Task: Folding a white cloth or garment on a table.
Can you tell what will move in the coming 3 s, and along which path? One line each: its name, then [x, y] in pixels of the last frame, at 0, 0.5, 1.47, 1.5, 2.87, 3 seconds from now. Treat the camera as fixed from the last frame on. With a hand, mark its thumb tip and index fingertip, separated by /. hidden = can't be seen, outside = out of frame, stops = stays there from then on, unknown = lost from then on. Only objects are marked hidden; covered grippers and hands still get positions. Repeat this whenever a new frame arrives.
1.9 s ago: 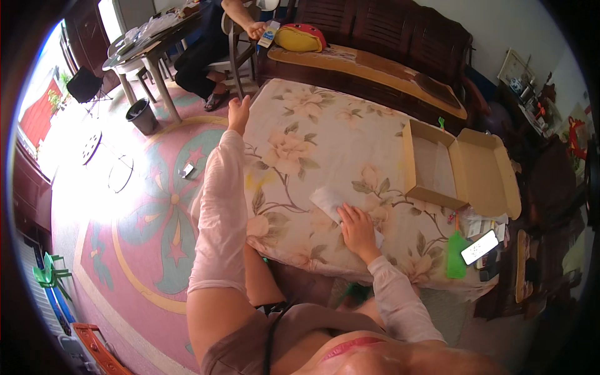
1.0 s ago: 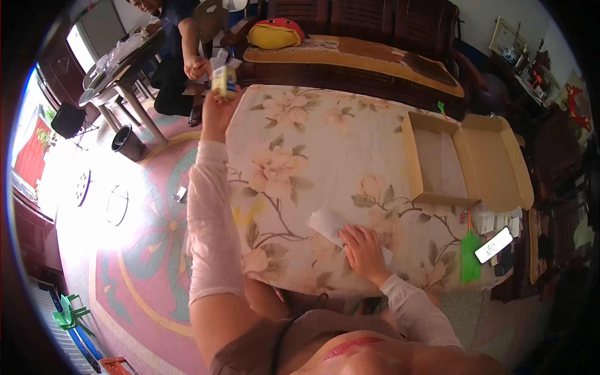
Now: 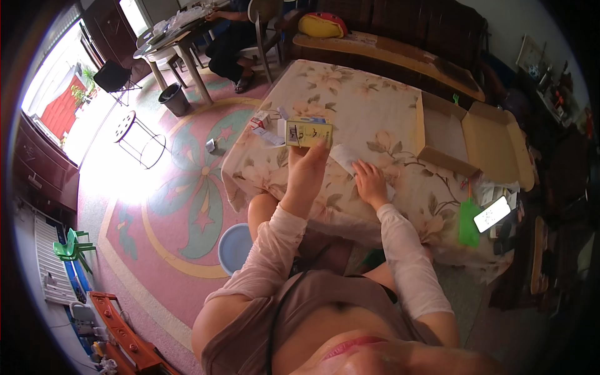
small yellow and blue carton: [308, 133] [308, 135] [325, 130] [326, 130] [318, 126] [318, 126]
left hand: [320, 143]/[312, 125] [327, 148]/[312, 133] [335, 147]/[319, 131] [335, 146]/[319, 130] [331, 144]/[318, 129] [331, 144]/[318, 129]

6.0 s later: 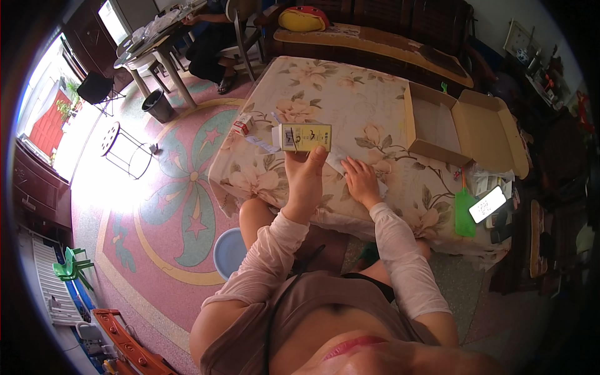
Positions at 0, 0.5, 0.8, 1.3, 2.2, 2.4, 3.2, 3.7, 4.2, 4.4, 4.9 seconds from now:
small yellow and blue carton: hidden [298, 138] [294, 135] [302, 136] [286, 165] [283, 163] [263, 161] [243, 150] [234, 145] [229, 140] [227, 139]

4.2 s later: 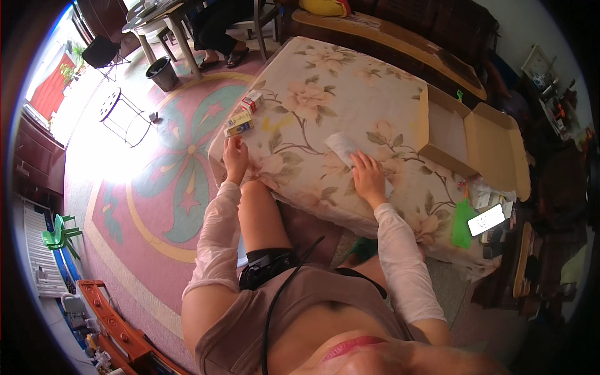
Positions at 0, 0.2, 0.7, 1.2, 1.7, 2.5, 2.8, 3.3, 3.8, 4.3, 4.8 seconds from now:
white folded cloth: [351, 153] [349, 153] [342, 151] [350, 155] [377, 187] [387, 195] [364, 191] [342, 138] [334, 135] [333, 152] [333, 157]
left hand: [244, 145]/[239, 136] [241, 134]/[238, 126] [252, 114]/[245, 102] [262, 217]/[265, 209] [280, 213]/[283, 205] [366, 201]/[376, 191] [344, 202]/[353, 189] [324, 145]/[337, 133] [270, 116]/[262, 104] [322, 164]/[326, 146] [321, 163]/[325, 146]
right hand: [355, 172]/[353, 157] [353, 170]/[352, 155] [349, 168]/[347, 154] [352, 172]/[352, 158] [380, 203]/[378, 191] [402, 220]/[400, 207] [382, 211]/[378, 196] [359, 155]/[355, 142] [355, 151]/[350, 137] [351, 170]/[345, 158] [350, 174]/[342, 164]

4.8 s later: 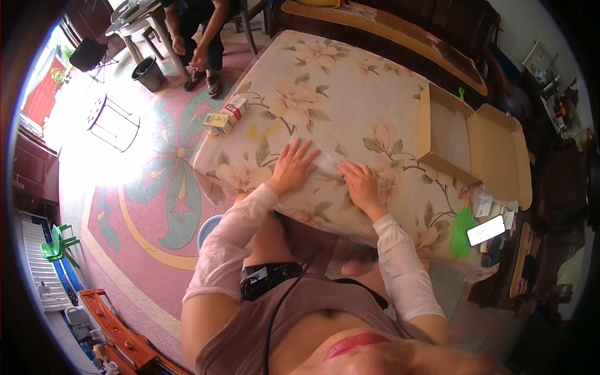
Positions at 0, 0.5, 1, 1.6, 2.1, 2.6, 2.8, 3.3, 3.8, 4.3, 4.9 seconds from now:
white folded cloth: [327, 163] [332, 148] [350, 204] [394, 192] [410, 182] [411, 201] [406, 226] [417, 188] [405, 221] [418, 185] [381, 216]
left hand: [314, 170]/[319, 152] [317, 152]/[325, 139] [333, 218]/[347, 200] [374, 198]/[389, 186] [394, 189]/[405, 177] [395, 211]/[405, 202] [386, 235]/[400, 224] [401, 192]/[410, 182] [385, 233]/[398, 224] [404, 191]/[414, 185] [358, 224]/[373, 218]
right hand: [346, 181]/[338, 170] [349, 163]/[344, 152] [369, 223]/[364, 216] [409, 212]/[405, 202] [426, 195]/[424, 187] [429, 218]/[428, 212] [418, 240]/[419, 234] [422, 200]/[425, 188] [411, 239]/[411, 226] [428, 197]/[425, 187] [391, 234]/[389, 222]

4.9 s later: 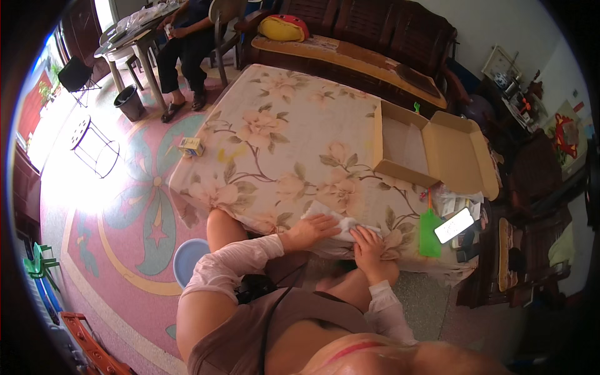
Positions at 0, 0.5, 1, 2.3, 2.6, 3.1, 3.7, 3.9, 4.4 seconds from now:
white folded cloth: [343, 227] [318, 178] [302, 212] [293, 185] [292, 169] [290, 186] [293, 186] [291, 193] [295, 162]
left hand: [322, 237]/[335, 230] [300, 188]/[311, 179] [284, 228]/[296, 215] [278, 196]/[288, 186] [277, 174]/[286, 166] [204, 148]/[195, 138] [277, 195]/[282, 183] [276, 203]/[282, 192] [277, 165]/[286, 159]
right hand: [356, 243]/[352, 231] [330, 192]/[325, 179] [323, 225]/[313, 213] [311, 196]/[303, 186] [309, 180]/[302, 168] [313, 200]/[305, 187] [312, 201]/[303, 188] [310, 207]/[302, 195] [314, 174]/[308, 163]

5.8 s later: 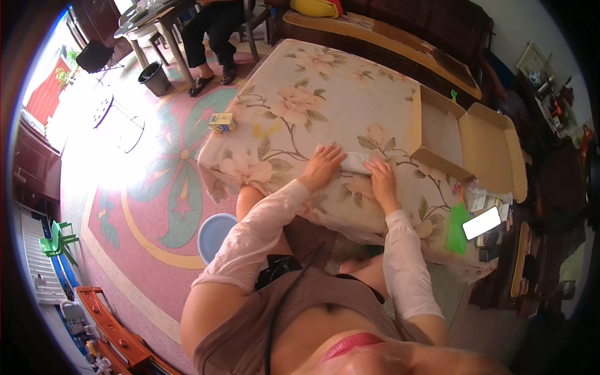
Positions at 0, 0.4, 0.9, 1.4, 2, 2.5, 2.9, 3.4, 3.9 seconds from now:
white folded cloth: [353, 162] [363, 205] [383, 151] [402, 190] [412, 200] [358, 216] [352, 159] [345, 140] [317, 189]
left hand: [335, 169]/[344, 156] [337, 210]/[358, 202] [360, 153]/[375, 142] [376, 192]/[392, 189] [388, 194]/[401, 192] [328, 218]/[346, 213] [328, 159]/[340, 153] [320, 139]/[332, 134] [287, 189]/[303, 182]
right hand: [372, 176]/[366, 166] [383, 222]/[376, 212] [396, 167]/[393, 157] [418, 203]/[415, 193] [423, 221]/[423, 209] [374, 235]/[372, 222] [370, 177]/[368, 163] [361, 161]/[358, 147] [339, 206]/[333, 194]

